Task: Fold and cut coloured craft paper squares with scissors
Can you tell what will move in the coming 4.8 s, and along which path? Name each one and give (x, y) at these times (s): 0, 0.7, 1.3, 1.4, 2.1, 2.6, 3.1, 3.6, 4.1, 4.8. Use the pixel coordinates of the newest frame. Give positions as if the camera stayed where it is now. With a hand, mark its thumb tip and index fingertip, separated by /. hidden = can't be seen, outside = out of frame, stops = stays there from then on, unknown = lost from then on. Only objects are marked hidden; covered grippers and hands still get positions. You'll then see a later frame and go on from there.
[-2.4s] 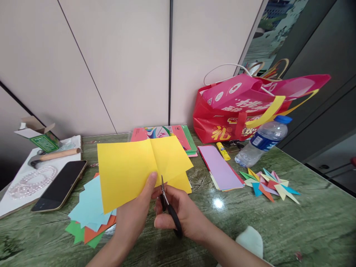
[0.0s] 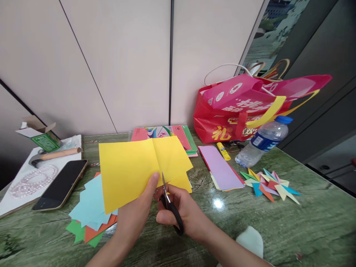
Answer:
black-handled scissors: (170, 204) (170, 203) (172, 202) (172, 202) (173, 201) (173, 200) (173, 199) (173, 199) (176, 197) (177, 197)
creased yellow paper sheet: (144, 168) (144, 168) (148, 170) (149, 171) (148, 172) (148, 172) (148, 171) (147, 173) (152, 174) (152, 175)
left hand: (155, 173)/(147, 167) (154, 173)/(150, 171) (158, 175)/(152, 171) (159, 177)/(152, 171) (160, 177)/(153, 172) (160, 178)/(156, 174) (160, 178)/(161, 184) (161, 179)/(162, 187) (163, 180)/(156, 176) (164, 181)/(164, 183)
right hand: (156, 222)/(158, 201) (154, 220)/(160, 204) (158, 215)/(160, 196) (159, 214)/(161, 194) (159, 211)/(159, 196) (158, 213)/(163, 200) (157, 209)/(163, 199) (157, 208)/(162, 200) (160, 211)/(159, 193) (163, 205)/(166, 203)

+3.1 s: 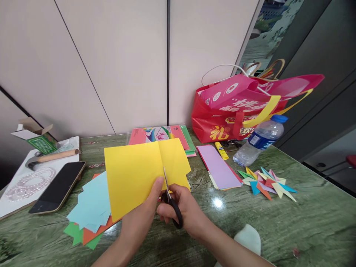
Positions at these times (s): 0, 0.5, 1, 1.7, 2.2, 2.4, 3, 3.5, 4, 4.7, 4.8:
black-handled scissors: (171, 200) (171, 199) (174, 197) (175, 197) (175, 196) (174, 196) (191, 175) (191, 182) (190, 177) (170, 201) (170, 199)
creased yellow paper sheet: (146, 172) (145, 173) (150, 175) (150, 176) (151, 176) (152, 174) (146, 187) (156, 177) (150, 161) (140, 160) (145, 162)
left hand: (158, 178)/(159, 185) (159, 179)/(160, 187) (161, 180)/(154, 176) (162, 182)/(162, 183) (163, 181)/(164, 186) (160, 178)/(158, 178) (140, 174)/(141, 172) (164, 188)/(167, 185) unknown
right hand: (155, 210)/(161, 199) (155, 209)/(160, 200) (158, 211)/(157, 193) (161, 205)/(164, 203) (161, 205)/(169, 214) (159, 204)/(164, 205) (180, 170)/(180, 167) (178, 172)/(178, 168) (179, 172)/(179, 171) (158, 212)/(155, 198) (158, 212)/(155, 198)

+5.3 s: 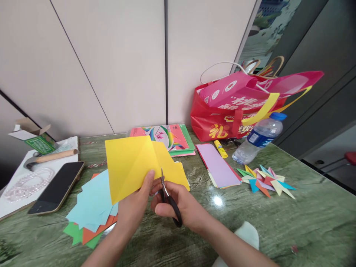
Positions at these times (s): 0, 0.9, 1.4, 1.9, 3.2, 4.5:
right hand: (155, 211)/(153, 196) (157, 219)/(155, 195) (156, 211)/(155, 197) (157, 210)/(157, 197) (157, 211)/(157, 197) (155, 209)/(159, 200)

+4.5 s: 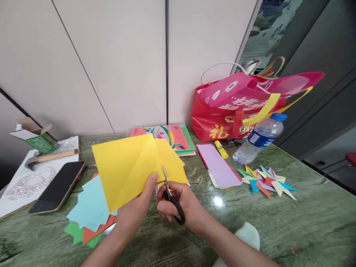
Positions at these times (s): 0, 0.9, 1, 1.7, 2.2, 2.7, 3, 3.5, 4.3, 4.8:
black-handled scissors: (170, 197) (172, 195) (173, 195) (173, 194) (173, 194) (173, 192) (168, 200) (173, 186) (168, 191) (171, 189)
creased yellow paper sheet: (138, 165) (144, 168) (145, 167) (145, 167) (153, 161) (157, 162) (155, 160) (107, 187) (101, 205) (95, 201)
creased yellow paper sheet: (179, 177) (179, 177) (179, 177) (179, 177) (179, 177) (179, 177) (179, 177) (179, 177) (179, 177) (168, 179)
left hand: (152, 174)/(149, 173) (158, 178)/(155, 176) (158, 178)/(155, 176) (157, 177)/(154, 174) (158, 173)/(154, 160) (162, 173)/(167, 176) (154, 167)/(152, 159) (100, 183)/(99, 163) (128, 171)/(126, 164) (148, 180)/(149, 172)
right hand: (155, 209)/(159, 200) (157, 207)/(159, 194) (157, 207)/(159, 195) (158, 203)/(161, 197) (158, 203)/(162, 196) (162, 197)/(163, 199) (157, 206)/(160, 203) (161, 194)/(166, 187) (175, 196)/(166, 188) (177, 192)/(167, 187)

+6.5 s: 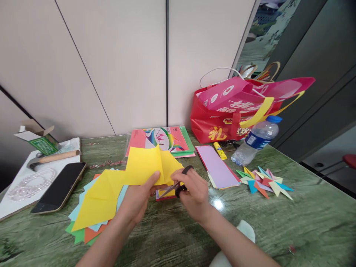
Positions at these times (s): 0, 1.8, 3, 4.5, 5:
black-handled scissors: (176, 185) (169, 198) (168, 199) (168, 198) (168, 196)
creased yellow paper sheet: (153, 166) (146, 165) stops
left hand: (161, 171)/(158, 164) (151, 172)/(149, 171) stops
right hand: (183, 184)/(170, 181) (156, 211)/(156, 197) (156, 218)/(156, 197) (155, 212)/(160, 204) (155, 209)/(160, 203)

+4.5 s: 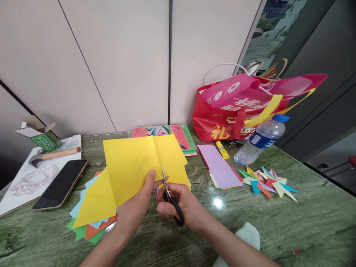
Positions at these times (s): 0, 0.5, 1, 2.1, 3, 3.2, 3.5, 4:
right hand: (156, 212)/(161, 204) (157, 208)/(161, 203) (157, 208)/(156, 195) (157, 205)/(158, 196) (158, 204)/(161, 198) (158, 203)/(161, 199) (158, 204)/(162, 200) (157, 205)/(160, 196)

